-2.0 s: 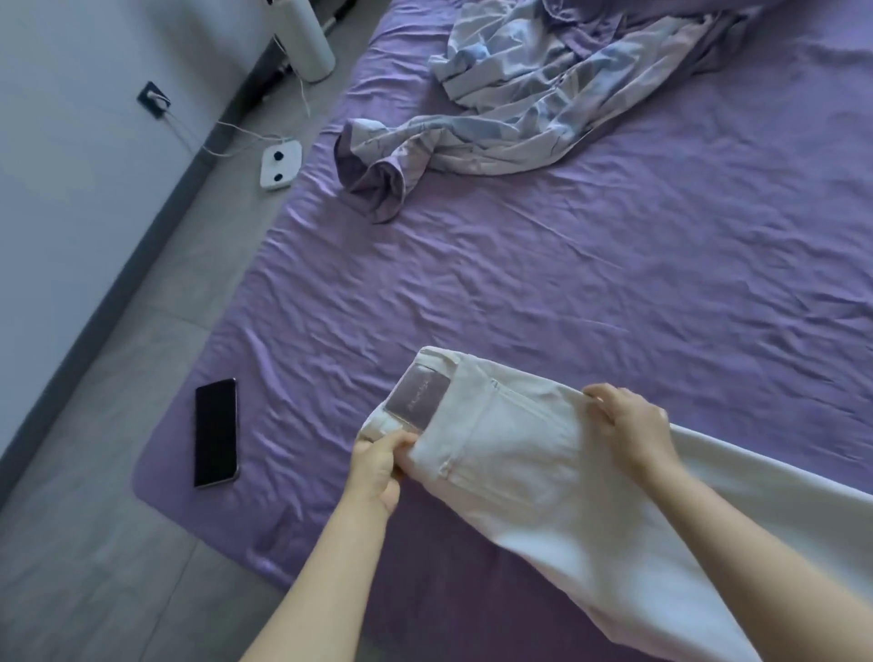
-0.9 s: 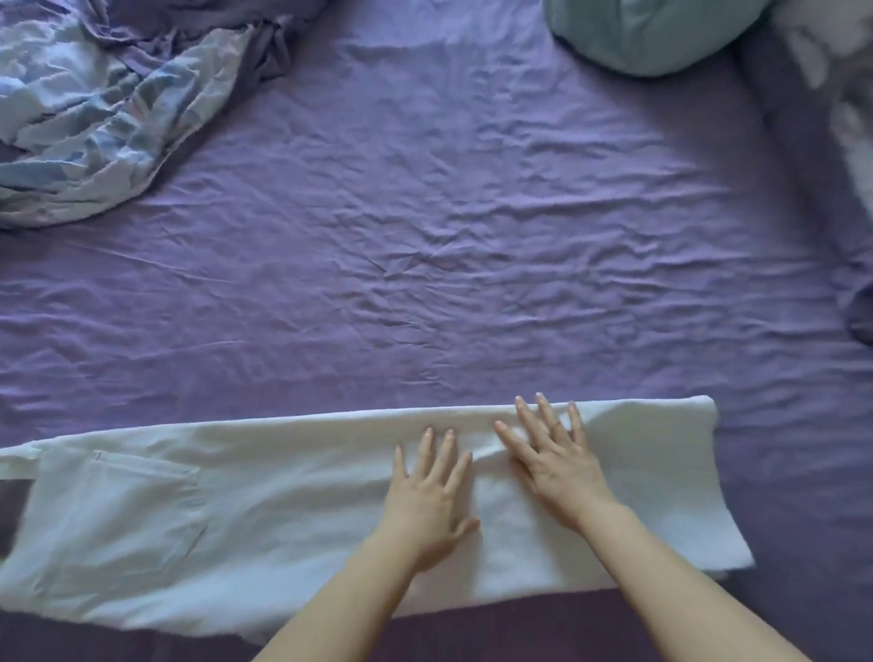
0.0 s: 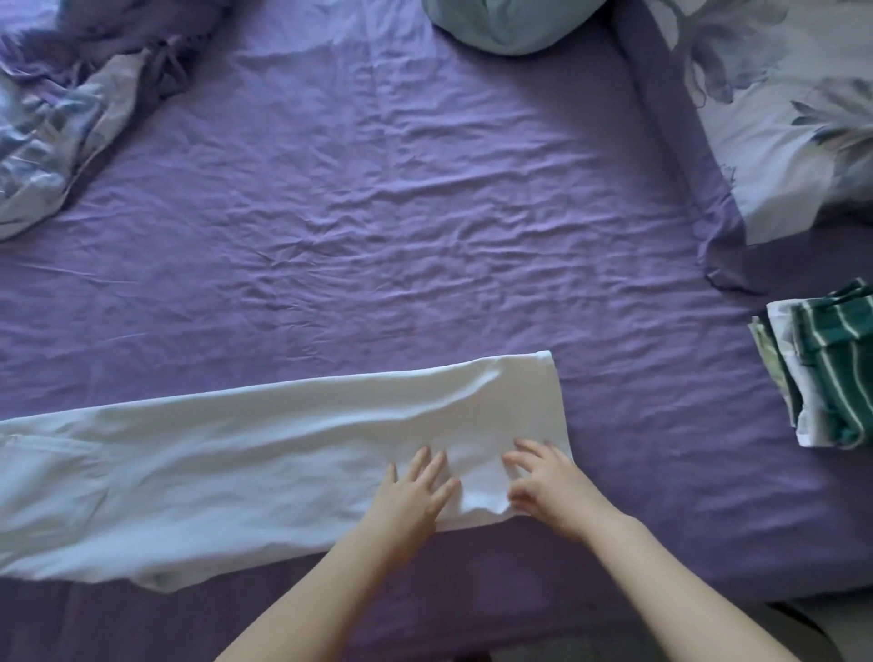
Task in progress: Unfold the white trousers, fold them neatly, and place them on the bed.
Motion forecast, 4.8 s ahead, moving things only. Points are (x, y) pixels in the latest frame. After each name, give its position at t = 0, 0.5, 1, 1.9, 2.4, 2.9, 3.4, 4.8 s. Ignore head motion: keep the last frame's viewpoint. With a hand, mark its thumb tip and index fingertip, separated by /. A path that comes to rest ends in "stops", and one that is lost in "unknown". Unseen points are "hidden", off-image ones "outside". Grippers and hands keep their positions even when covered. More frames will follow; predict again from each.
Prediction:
white trousers: (259, 471) (257, 471) (247, 478) (288, 479) (274, 475) (279, 488) stops
left hand: (425, 507)/(450, 471) (336, 538)/(342, 519) (292, 608)/(304, 560) (138, 537)/(156, 520) (138, 551)/(151, 559) (108, 600)/(114, 611) (152, 627)/(175, 574) (489, 495)/(507, 447)
right hand: (517, 521)/(520, 510) (524, 559)/(512, 499) (543, 552)/(513, 518) (297, 580)/(268, 553) (275, 514)/(252, 498) (278, 560)/(250, 527) (309, 591)/(252, 558) (553, 520)/(532, 502)

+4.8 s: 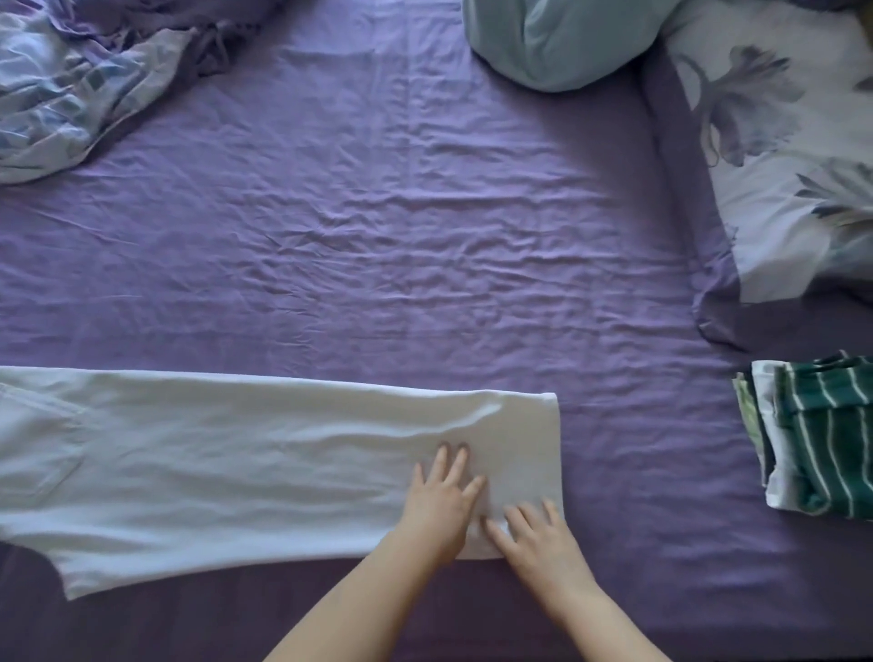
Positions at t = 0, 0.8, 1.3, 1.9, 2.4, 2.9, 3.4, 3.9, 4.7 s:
white trousers: (245, 471) (216, 461) (167, 473) (137, 474) (104, 468) (104, 468) (104, 468) (106, 468) (30, 455)
left hand: (456, 510)/(481, 465) (346, 475)/(334, 482) (235, 535)/(209, 533) (147, 514)/(140, 496) (165, 532)/(126, 455) (250, 474)/(230, 401) (329, 516)/(362, 482) (257, 566)/(255, 554) outside
right hand: (516, 545)/(497, 524) (443, 452)/(417, 397) (322, 494)/(333, 465) (214, 475)/(227, 442) (174, 463)/(193, 428) (264, 432)/(282, 410) (301, 420)/(283, 378) (281, 392)/(254, 368) outside

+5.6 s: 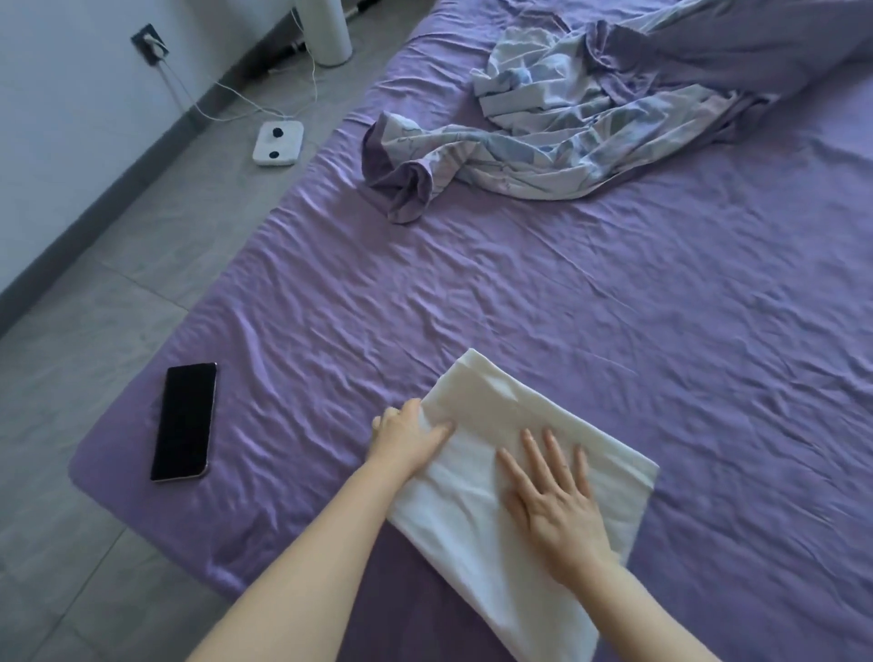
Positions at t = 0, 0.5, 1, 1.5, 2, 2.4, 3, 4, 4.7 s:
white trousers: (511, 485) (509, 502) (568, 556) outside outside outside outside outside outside
left hand: (451, 421)/(420, 414) (478, 428)/(440, 432) (508, 471)/(470, 480) outside outside outside outside outside outside
right hand: (507, 483)/(505, 453) (586, 553)/(604, 501) (708, 609)/(689, 537) outside unknown

